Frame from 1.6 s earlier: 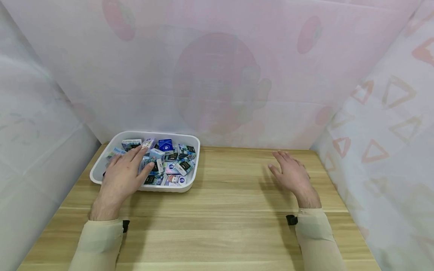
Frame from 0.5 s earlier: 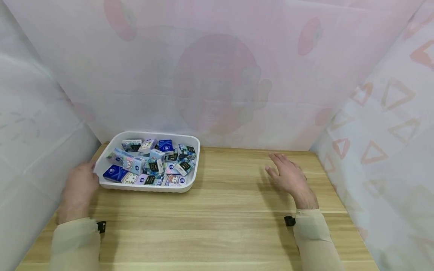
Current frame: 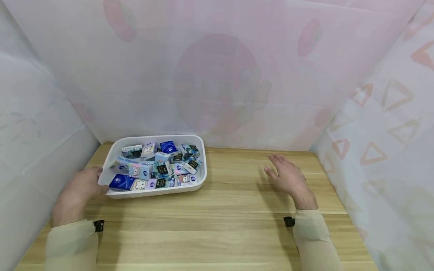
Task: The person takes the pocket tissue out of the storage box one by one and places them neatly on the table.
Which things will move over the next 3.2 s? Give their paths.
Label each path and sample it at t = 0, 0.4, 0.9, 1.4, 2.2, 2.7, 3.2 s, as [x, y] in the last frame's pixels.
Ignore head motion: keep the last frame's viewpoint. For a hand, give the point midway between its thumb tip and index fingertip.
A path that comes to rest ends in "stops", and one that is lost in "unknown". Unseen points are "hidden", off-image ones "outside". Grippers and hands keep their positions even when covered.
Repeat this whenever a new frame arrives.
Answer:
right hand: [261, 162] [257, 164] [235, 163] [210, 163] [182, 166] stops

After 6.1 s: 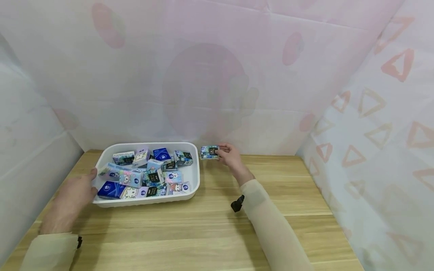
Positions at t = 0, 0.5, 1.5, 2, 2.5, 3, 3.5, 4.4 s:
right hand: [210, 148] [216, 152] [216, 151] [210, 147] [193, 151] [180, 157] [174, 166] [168, 179]

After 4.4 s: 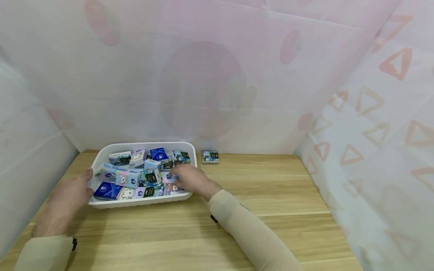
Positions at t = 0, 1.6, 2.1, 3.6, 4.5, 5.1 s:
light blue cartoon tissue pack: [170, 177] [170, 178] [170, 177] [195, 154] [217, 151] [230, 154]
right hand: [166, 179] [164, 178] [163, 178] [190, 157] [212, 153] [226, 156]

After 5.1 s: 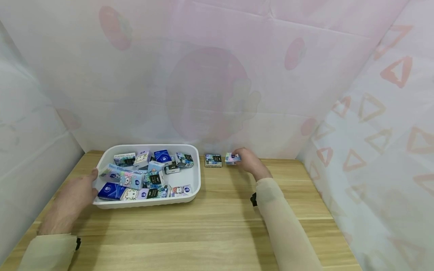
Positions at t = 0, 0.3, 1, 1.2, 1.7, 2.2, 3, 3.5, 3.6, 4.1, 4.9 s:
right hand: [228, 160] [228, 162] [226, 161] [226, 161] [217, 156] [192, 164] [174, 186] [171, 190] stops

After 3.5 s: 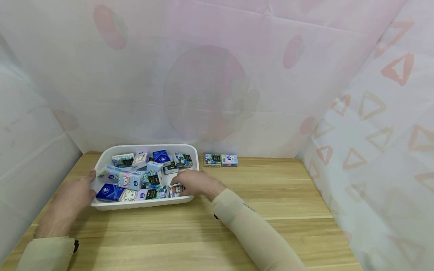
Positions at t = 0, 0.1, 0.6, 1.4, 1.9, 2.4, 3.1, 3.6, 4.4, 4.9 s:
pink and lilac cartoon tissue pack: [178, 190] [178, 190] [178, 190] [177, 191] [177, 190] [179, 175] [197, 166] [214, 160] [238, 156] [247, 157]
left hand: [88, 182] [88, 181] [86, 175] [88, 174] [87, 175] [87, 176] [123, 203] stops
right hand: [170, 191] [170, 191] [169, 192] [168, 192] [168, 191] [172, 175] [188, 166] [205, 160] [229, 156] [237, 156]

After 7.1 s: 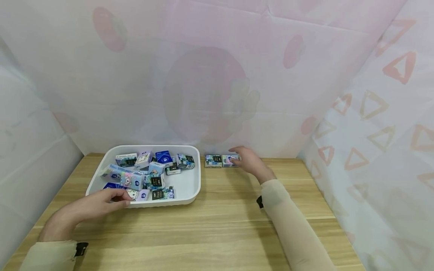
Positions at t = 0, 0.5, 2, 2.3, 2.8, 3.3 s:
teal and black tissue pack: [163, 193] [163, 193] [163, 193] [163, 193] [166, 193] [172, 189]
right hand: [224, 156] [202, 161] [158, 193] [159, 194] [162, 193] [168, 188]

